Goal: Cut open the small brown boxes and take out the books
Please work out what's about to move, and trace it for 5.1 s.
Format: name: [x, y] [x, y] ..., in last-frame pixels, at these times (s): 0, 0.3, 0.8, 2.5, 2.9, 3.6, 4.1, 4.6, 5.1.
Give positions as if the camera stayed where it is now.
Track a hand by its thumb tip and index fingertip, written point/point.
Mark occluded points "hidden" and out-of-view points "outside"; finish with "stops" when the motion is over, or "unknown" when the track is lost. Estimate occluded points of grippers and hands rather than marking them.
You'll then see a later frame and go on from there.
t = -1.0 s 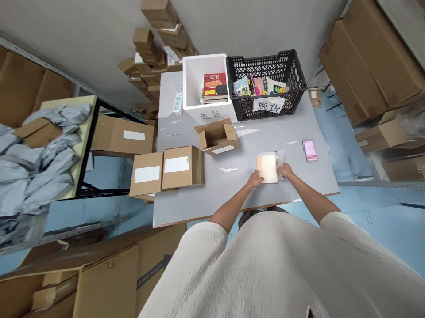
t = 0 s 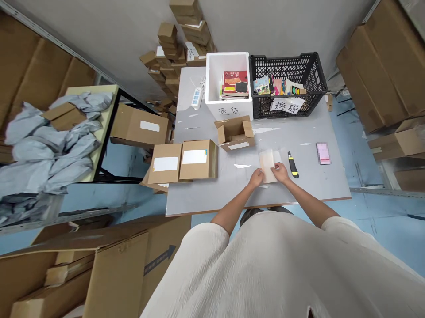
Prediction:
yellow book: [268, 166] [254, 171] [251, 171] [257, 170] [257, 172] [269, 168] stops
translucent white wrapping sheet: [270, 164] [265, 167] [260, 166] [260, 166] [260, 166] [241, 173] [245, 167] [242, 168] [245, 171]
left hand: [264, 171]/[263, 169] [242, 167]/[241, 163] [247, 183]/[246, 176] [249, 179]/[249, 178] [253, 181]/[250, 181] [237, 175]/[235, 172] [254, 174]/[256, 171] [244, 174]/[246, 162] [247, 174]/[245, 168]
right hand: [272, 167]/[273, 166] [266, 170]/[263, 170] [261, 176]/[259, 174] [263, 169]/[262, 162] [266, 175]/[268, 173] [277, 171]/[278, 169] stops

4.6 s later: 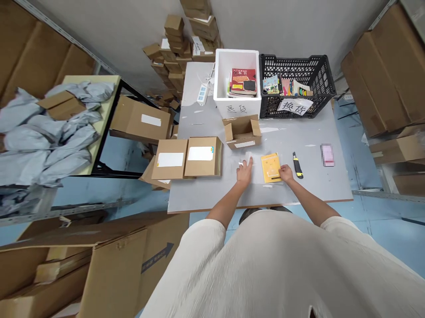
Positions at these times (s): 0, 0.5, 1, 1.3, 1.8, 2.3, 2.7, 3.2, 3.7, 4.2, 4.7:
translucent white wrapping sheet: [254, 166] [256, 169] [254, 164] [257, 165] [247, 166] [255, 168] [252, 159] [248, 134] [237, 123] [239, 129] [241, 127]
left hand: [249, 173]/[251, 161] [251, 173]/[249, 167] [253, 169]/[256, 168] [255, 172]/[251, 166] [243, 171]/[242, 168] [252, 169]/[251, 168] [254, 164]/[252, 163] [244, 151]/[247, 145] [234, 141]/[235, 130] [243, 138]/[245, 136] [234, 137]/[238, 136]
right hand: [280, 171]/[280, 168] [279, 171]/[280, 169] [278, 171]/[278, 169] [278, 171]/[279, 169] [282, 170]/[283, 166] [264, 165]/[265, 165] [254, 163]/[253, 163] [256, 141]/[255, 142] [244, 129]/[241, 126] [249, 135]/[244, 131] [250, 136]/[243, 133]

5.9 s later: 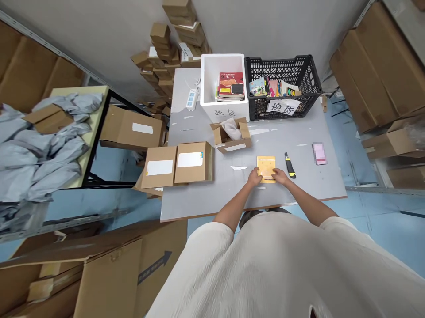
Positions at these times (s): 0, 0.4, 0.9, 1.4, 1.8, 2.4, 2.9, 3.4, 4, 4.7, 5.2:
yellow book: [266, 169] [264, 170] [266, 159] [260, 154] [260, 156] [262, 150] [259, 155] [258, 140] [243, 115] [228, 86] [228, 86]
left hand: [262, 177]/[260, 169] [257, 176]/[255, 169] [256, 164]/[257, 162] [256, 151]/[257, 154] [254, 153]/[253, 156] [260, 151]/[260, 154] [250, 150]/[251, 154] [253, 151]/[252, 152] [236, 126]/[233, 129] [218, 122]/[215, 116] [221, 141]/[218, 140]
right hand: [272, 175]/[271, 170] [272, 175]/[270, 170] [272, 161]/[271, 158] [262, 160]/[259, 156] [269, 157]/[268, 156] [261, 163]/[258, 160] [267, 161]/[266, 159] [266, 150]/[266, 149] [251, 124]/[253, 124] [247, 122]/[248, 120] [248, 149]/[251, 137]

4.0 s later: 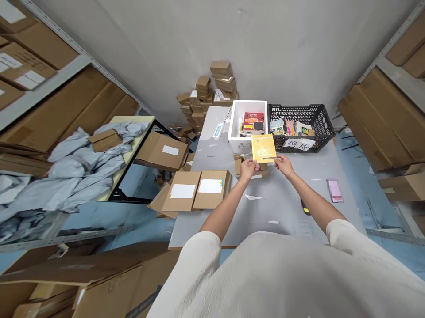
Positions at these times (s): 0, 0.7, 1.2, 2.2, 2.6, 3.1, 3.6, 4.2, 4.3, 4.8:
yellow book: [264, 148] [252, 124] stops
translucent white wrapping sheet: [248, 158] [248, 158] [248, 158] [252, 190] [209, 183] [131, 188] hidden hidden hidden hidden
small open brown box: [251, 167] [254, 167] [254, 169] [254, 190] [216, 182] [149, 187] hidden hidden hidden hidden
small taped brown box with white and teal label: [212, 190] [212, 190] [212, 190] [212, 190] [212, 190] [212, 190] [212, 190] [213, 192] [217, 191] [238, 191]
left hand: [259, 159]/[256, 162] [242, 154]/[240, 149] [243, 172]/[240, 170] [242, 208]/[239, 205] [195, 208]/[190, 202] [121, 214]/[108, 207] [151, 208]/[145, 200] [200, 206]/[203, 197] [208, 209]/[211, 198] [228, 210]/[231, 198]
right hand: [272, 158]/[273, 158] [267, 155]/[267, 153] [267, 180]/[269, 168] [268, 198]/[273, 189] [235, 189]/[241, 180] [159, 188]/[166, 175] [171, 186]/[176, 178] [216, 204]/[218, 191] [219, 203]/[221, 191] [243, 204]/[245, 194]

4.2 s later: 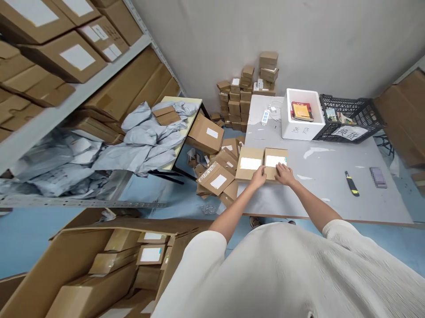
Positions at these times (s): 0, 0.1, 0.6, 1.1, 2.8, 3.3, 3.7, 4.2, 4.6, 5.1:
small taped brown box with white and teal label: [275, 164] [278, 164] [296, 166] [319, 170] [320, 174] [322, 174] [322, 161] [319, 170] stops
left hand: [265, 175]/[267, 167] [271, 178]/[272, 170] [289, 181]/[289, 171] [310, 185]/[311, 178] [306, 171]/[303, 164] [310, 167]/[300, 158] [307, 163]/[299, 157] [306, 169]/[299, 162] [310, 167]/[303, 161] [304, 172]/[297, 168]
right hand: [276, 175]/[275, 166] [279, 175]/[278, 165] [299, 177]/[298, 170] [328, 186]/[323, 176] unknown

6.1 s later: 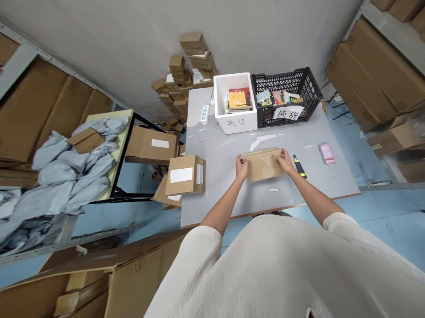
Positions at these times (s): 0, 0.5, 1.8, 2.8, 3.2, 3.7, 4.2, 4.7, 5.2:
small taped brown box with white and teal label: [263, 164] [261, 157] [266, 174] [263, 167] [266, 160] [257, 159] [248, 160] [261, 157] [250, 158]
left hand: [247, 159]/[240, 154] [247, 164]/[239, 156] [247, 162]/[246, 163] [251, 164]/[243, 157] [250, 164]/[246, 159] [262, 164]/[263, 155] [242, 161]/[245, 155] [253, 162]/[257, 156] [256, 157]/[250, 153]
right hand: [276, 156]/[280, 148] [280, 153]/[282, 150] [280, 162]/[279, 166] [277, 161]/[282, 154] [281, 158]/[282, 158] [278, 154]/[274, 154] [257, 162]/[259, 152] [272, 157]/[272, 149] [265, 153]/[262, 152]

